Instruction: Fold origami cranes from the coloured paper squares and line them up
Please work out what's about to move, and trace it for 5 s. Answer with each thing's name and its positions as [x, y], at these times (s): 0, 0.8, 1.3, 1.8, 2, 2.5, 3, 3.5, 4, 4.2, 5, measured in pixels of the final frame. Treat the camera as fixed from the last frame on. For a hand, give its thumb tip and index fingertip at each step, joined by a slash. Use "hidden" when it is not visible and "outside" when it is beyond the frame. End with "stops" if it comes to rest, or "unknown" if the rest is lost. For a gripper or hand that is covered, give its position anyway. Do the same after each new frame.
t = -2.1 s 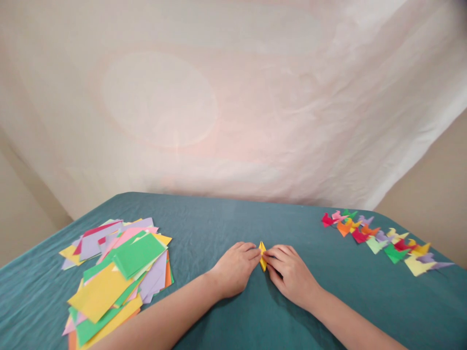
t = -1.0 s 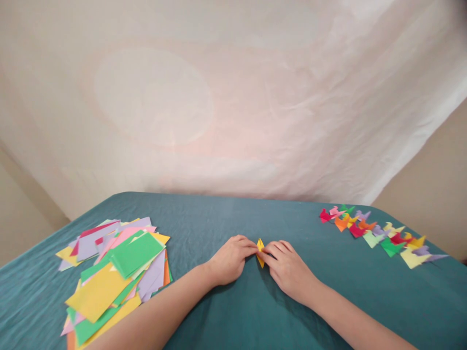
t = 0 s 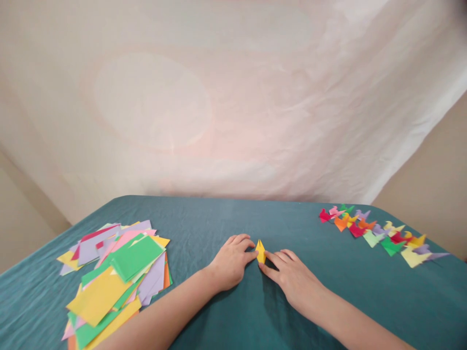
yellow origami crane: [260, 252] [260, 253] [260, 253] [256, 253] [256, 254] [256, 258] [256, 261] [256, 262] [255, 264] [255, 266] [256, 261]
left hand: [249, 261]/[261, 256] [251, 262]/[262, 256] [254, 260]/[260, 258] [255, 251]/[252, 253] [255, 252]/[254, 255] [258, 252]/[255, 253] [258, 251]/[256, 256] [258, 249]/[254, 253] [257, 249]/[252, 252] [257, 251]/[251, 254] [258, 247]/[256, 252]
right hand: [272, 274]/[259, 268] [264, 251]/[267, 251] [264, 250]/[267, 254] [260, 250]/[264, 255] [260, 251]/[260, 248] [258, 254]/[261, 260] [257, 255]/[261, 262] [256, 255]/[261, 263] [255, 258]/[262, 266] [255, 259]/[261, 267] [257, 254]/[262, 262]

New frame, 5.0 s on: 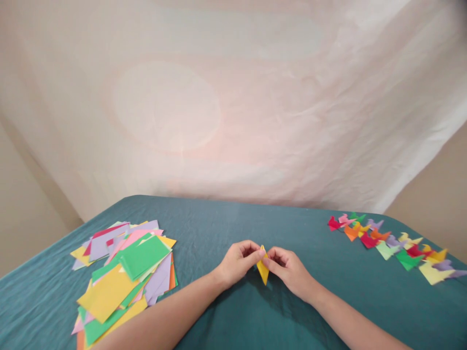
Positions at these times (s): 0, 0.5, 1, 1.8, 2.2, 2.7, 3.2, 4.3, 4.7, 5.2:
yellow origami crane: [263, 266] [266, 260] [263, 252] [262, 251] [261, 253] [264, 262] [265, 266] [265, 267] [265, 269] [263, 265]
left hand: [265, 252]/[262, 257] [267, 260]/[262, 262] [264, 253]/[258, 257] [264, 253]/[261, 257] [266, 255]/[262, 259] [268, 261]/[264, 266] [270, 266]/[264, 272] [270, 266]/[264, 272] [270, 267]/[265, 273] [269, 262]/[267, 265]
right hand: [264, 260]/[268, 268] [268, 255]/[273, 264] [261, 264]/[263, 272] [260, 265]/[263, 276] [260, 268]/[264, 277] [272, 251]/[268, 254] [272, 254]/[265, 248] [272, 256]/[264, 251] stops

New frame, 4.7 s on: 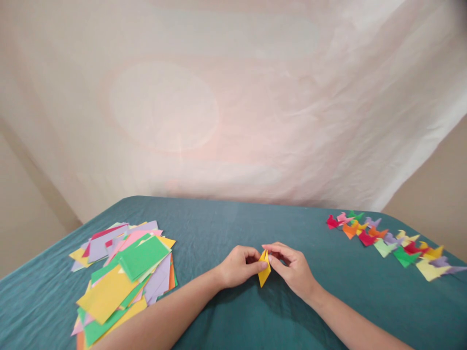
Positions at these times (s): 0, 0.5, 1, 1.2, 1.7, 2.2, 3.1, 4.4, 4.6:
yellow origami crane: [264, 267] [262, 264] [261, 265] [261, 266] [261, 265] [260, 263] [259, 262] [256, 261] [255, 260]
left hand: [269, 266]/[264, 271] [268, 261]/[266, 264] [268, 262]/[268, 264] [268, 262]/[268, 264] [267, 262]/[268, 262] [267, 256]/[270, 261] [267, 252]/[270, 258] [264, 250]/[262, 255] [262, 249]/[260, 254]
right hand: [270, 258]/[262, 251] [270, 255]/[265, 253] [272, 257]/[270, 256] stops

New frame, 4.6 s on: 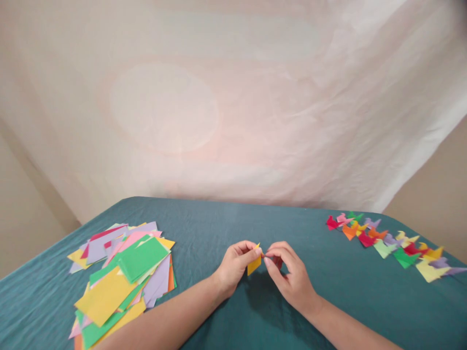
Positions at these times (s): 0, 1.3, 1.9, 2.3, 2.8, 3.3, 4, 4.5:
yellow origami crane: [255, 262] [263, 263] [263, 257] [262, 258] [263, 257] [263, 258] stops

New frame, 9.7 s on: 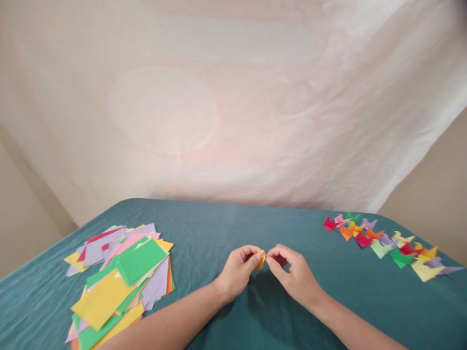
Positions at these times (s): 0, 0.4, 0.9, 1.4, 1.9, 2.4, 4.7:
right hand: [269, 258]/[269, 266] [268, 259]/[266, 264] [270, 257]/[268, 264] [270, 256]/[268, 264] [270, 256]/[269, 263] [273, 251]/[269, 259] [312, 297]/[308, 276]

